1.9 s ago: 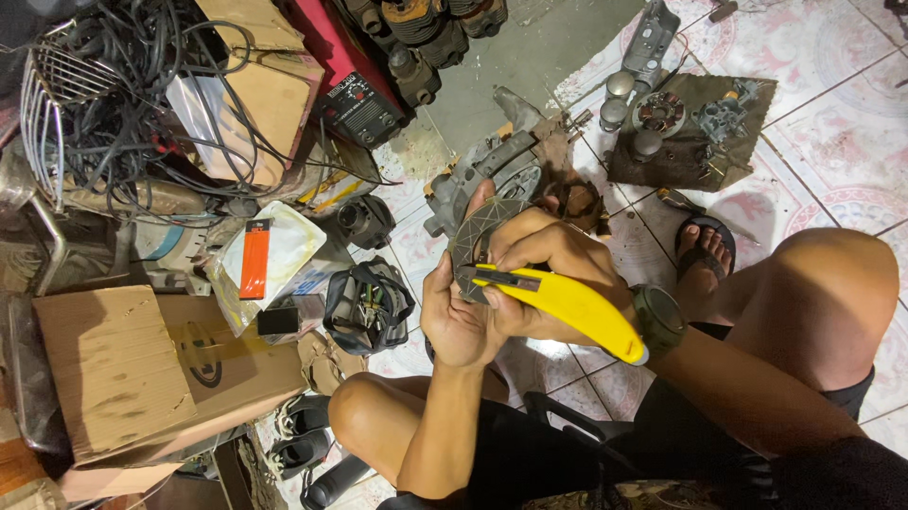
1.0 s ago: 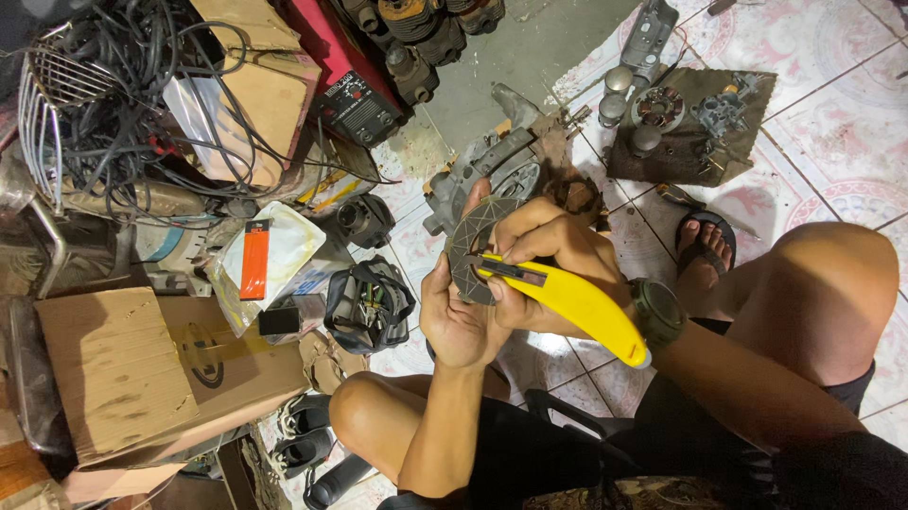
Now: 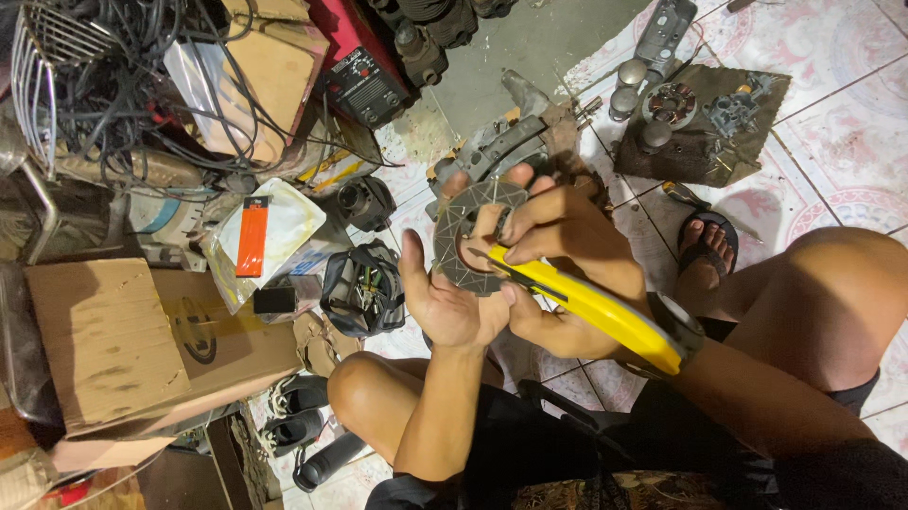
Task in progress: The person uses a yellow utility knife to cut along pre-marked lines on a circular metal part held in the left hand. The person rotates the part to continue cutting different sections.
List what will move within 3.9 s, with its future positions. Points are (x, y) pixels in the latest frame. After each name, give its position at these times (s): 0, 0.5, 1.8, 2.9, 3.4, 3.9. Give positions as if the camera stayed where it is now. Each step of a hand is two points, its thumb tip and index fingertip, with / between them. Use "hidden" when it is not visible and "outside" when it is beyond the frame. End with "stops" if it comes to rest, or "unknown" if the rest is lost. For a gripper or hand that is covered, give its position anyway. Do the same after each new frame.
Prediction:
gray ring-shaped metal plate with zigzag lines: (482, 238) (466, 239) (445, 245) stops
yellow utility knife: (585, 303) (558, 330) (540, 359) stops
left hand: (413, 244)/(458, 167) (402, 250)/(446, 173) (371, 245)/(413, 212) (374, 244)/(411, 215) (369, 234)/(415, 213) (381, 241)/(413, 209)
right hand: (502, 286)/(516, 263) (482, 312)/(490, 276) (471, 331)/(473, 318) (476, 320)/(475, 319) (484, 320)/(473, 311) (485, 317)/(472, 307)

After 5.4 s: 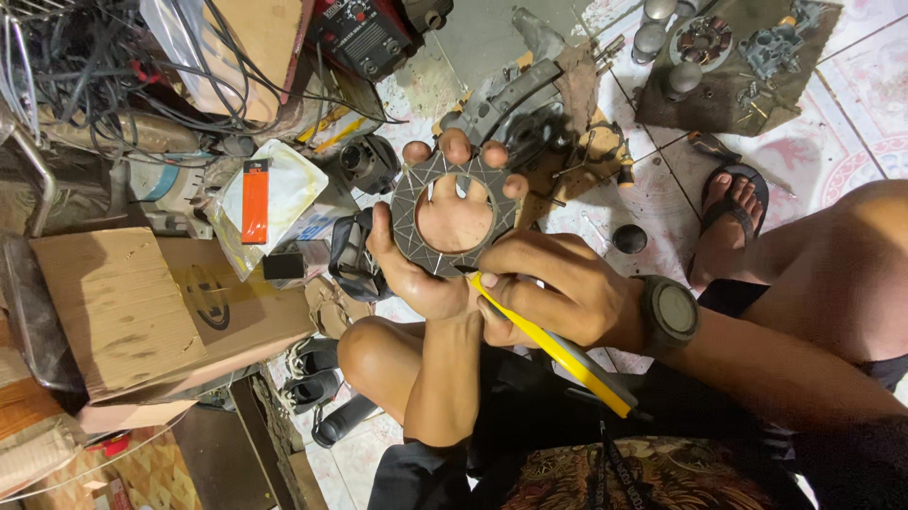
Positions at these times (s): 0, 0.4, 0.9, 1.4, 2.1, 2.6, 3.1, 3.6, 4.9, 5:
yellow utility knife: (552, 343) (546, 344) (570, 325) (572, 327) (583, 314) (574, 315) (579, 319) (577, 315) (582, 316) (587, 318)
right hand: (487, 284)/(493, 296) (485, 287)/(493, 294) (484, 292)/(494, 281) (488, 311)/(495, 280) (497, 312)/(498, 274) (496, 305)/(495, 278) (499, 308)/(501, 283) (499, 302)/(503, 281) (500, 302)/(508, 281) (504, 301)/(512, 285)

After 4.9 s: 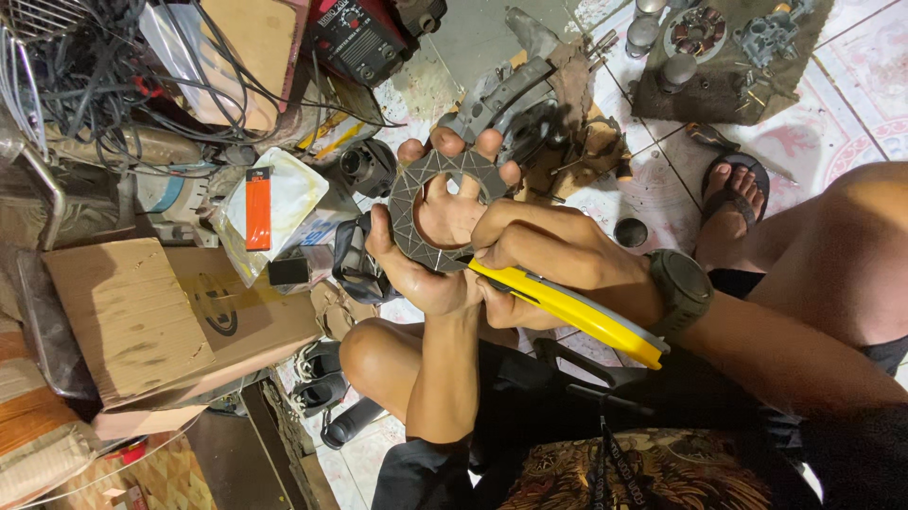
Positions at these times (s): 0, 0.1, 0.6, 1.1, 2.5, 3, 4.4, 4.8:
gray ring-shaped metal plate with zigzag lines: (447, 208) (446, 208) (444, 209) (450, 209) (452, 209) (450, 210) (447, 214) (459, 223)
yellow utility knife: (566, 306) (571, 307) (566, 302) (567, 306) (574, 297) (574, 299) (608, 291) (630, 284)
left hand: (378, 215)/(417, 163) (376, 215)/(416, 164) (371, 216)/(412, 162) (377, 217)/(420, 161) (381, 215)/(425, 160) (377, 216)/(419, 161) (371, 216)/(427, 157) (376, 228)/(449, 162)
right hand: (486, 294)/(493, 274) (489, 293)/(497, 277) (485, 297)/(489, 272) (488, 292)/(493, 275) (489, 286)/(495, 265) (490, 292)/(498, 273) (503, 277)/(512, 245) (521, 247)/(546, 226)

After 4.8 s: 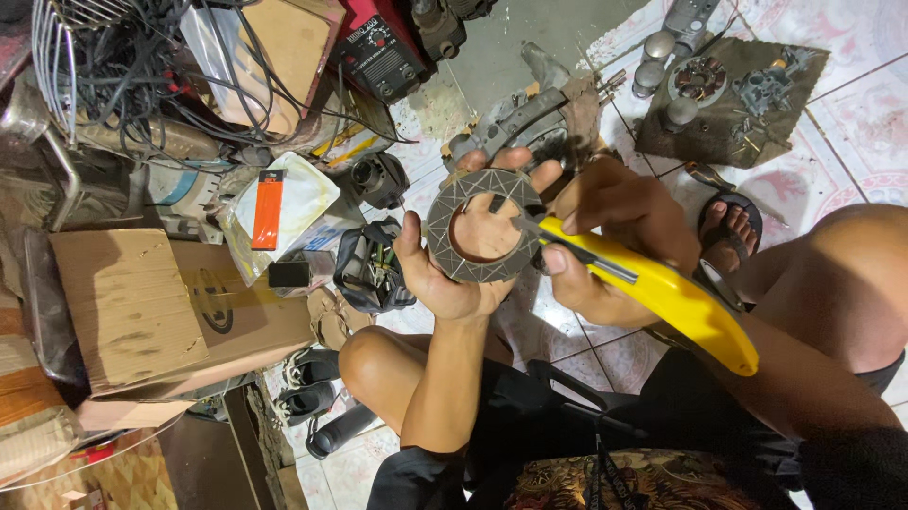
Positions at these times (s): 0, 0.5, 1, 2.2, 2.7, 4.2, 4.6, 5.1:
gray ring-shaped metal plate with zigzag lines: (485, 227) (486, 225) (490, 224) (497, 226) (497, 225) (451, 212) (450, 210) (459, 213)
yellow utility knife: (650, 285) (638, 270) (617, 271) (576, 306) (581, 298) (515, 325) (536, 343) (610, 314)
left hand: (408, 225)/(482, 169) (416, 227)/(479, 166) (426, 218)/(489, 165) (436, 235)/(485, 174) (437, 233)/(485, 171) (384, 222)/(418, 153) (380, 220)/(414, 154) (387, 225)/(425, 155)
right hand: (550, 247)/(574, 229) (543, 236)/(565, 217) (520, 253)/(536, 224) (494, 286)/(500, 252) (500, 271)/(510, 240) (503, 276)/(459, 256) (514, 282)/(507, 283) (539, 273)/(529, 244)

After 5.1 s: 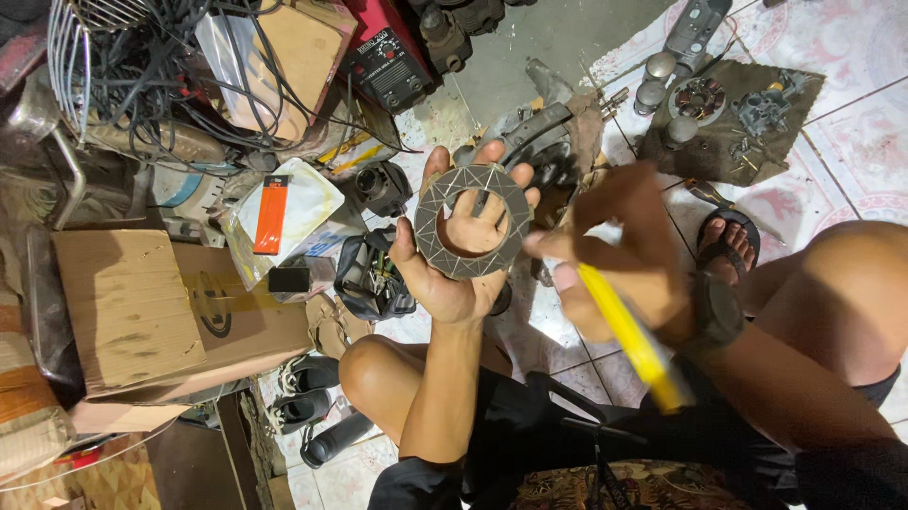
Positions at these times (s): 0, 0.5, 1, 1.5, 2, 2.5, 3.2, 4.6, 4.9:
gray ring-shaped metal plate with zigzag lines: (472, 221) (471, 217) (493, 205) (547, 156) (509, 213) (504, 214) (501, 234) stops
yellow utility knife: (621, 323) (662, 226) (618, 222) (690, 175) (616, 218) (666, 213) (675, 236) (631, 259) (626, 264)
left hand: (402, 230)/(441, 164) (396, 228)/(440, 161) (403, 234)/(441, 156) (483, 196)/(529, 200) (433, 219)/(510, 155) (430, 211)/(505, 157) (416, 238)/(508, 179) (426, 249)/(537, 211) (430, 245)/(539, 207)
right hand: (552, 281)/(542, 252) (609, 190)/(615, 157) (534, 207)/(565, 174) (585, 159)/(627, 127) (544, 206)/(562, 169) (623, 178)/(608, 129) (575, 209)/(594, 184) (558, 238)/(563, 194) (553, 234)/(557, 195)

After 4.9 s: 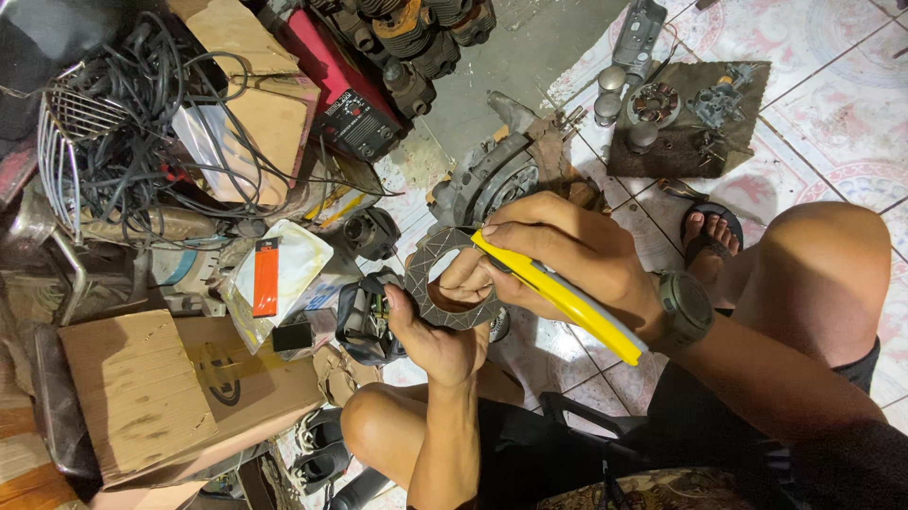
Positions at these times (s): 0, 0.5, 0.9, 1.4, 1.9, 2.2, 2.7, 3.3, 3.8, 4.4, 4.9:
yellow utility knife: (559, 293) (548, 299) (550, 301) (556, 306) (557, 309) (561, 312) (562, 314) (563, 317) (565, 319) (595, 291) (571, 283)
left hand: (393, 296)/(490, 244) (392, 293)/(456, 254) (394, 293)/(452, 247) (392, 293)/(437, 256) (392, 292)/(438, 252) (394, 294)/(453, 252) (393, 292)/(439, 255) (391, 292)/(435, 264) (394, 294)/(460, 249) (391, 281)/(437, 241) (394, 283)/(481, 246)
right hand: (490, 275)/(485, 240) (491, 278)/(484, 238) (494, 280)/(488, 242) (493, 281)/(493, 251) (493, 279)/(495, 254) (500, 276)/(496, 257) (499, 278)/(498, 259) (499, 281)/(497, 260) (497, 286)/(498, 261) (498, 262)/(511, 243) (491, 264)/(496, 238)

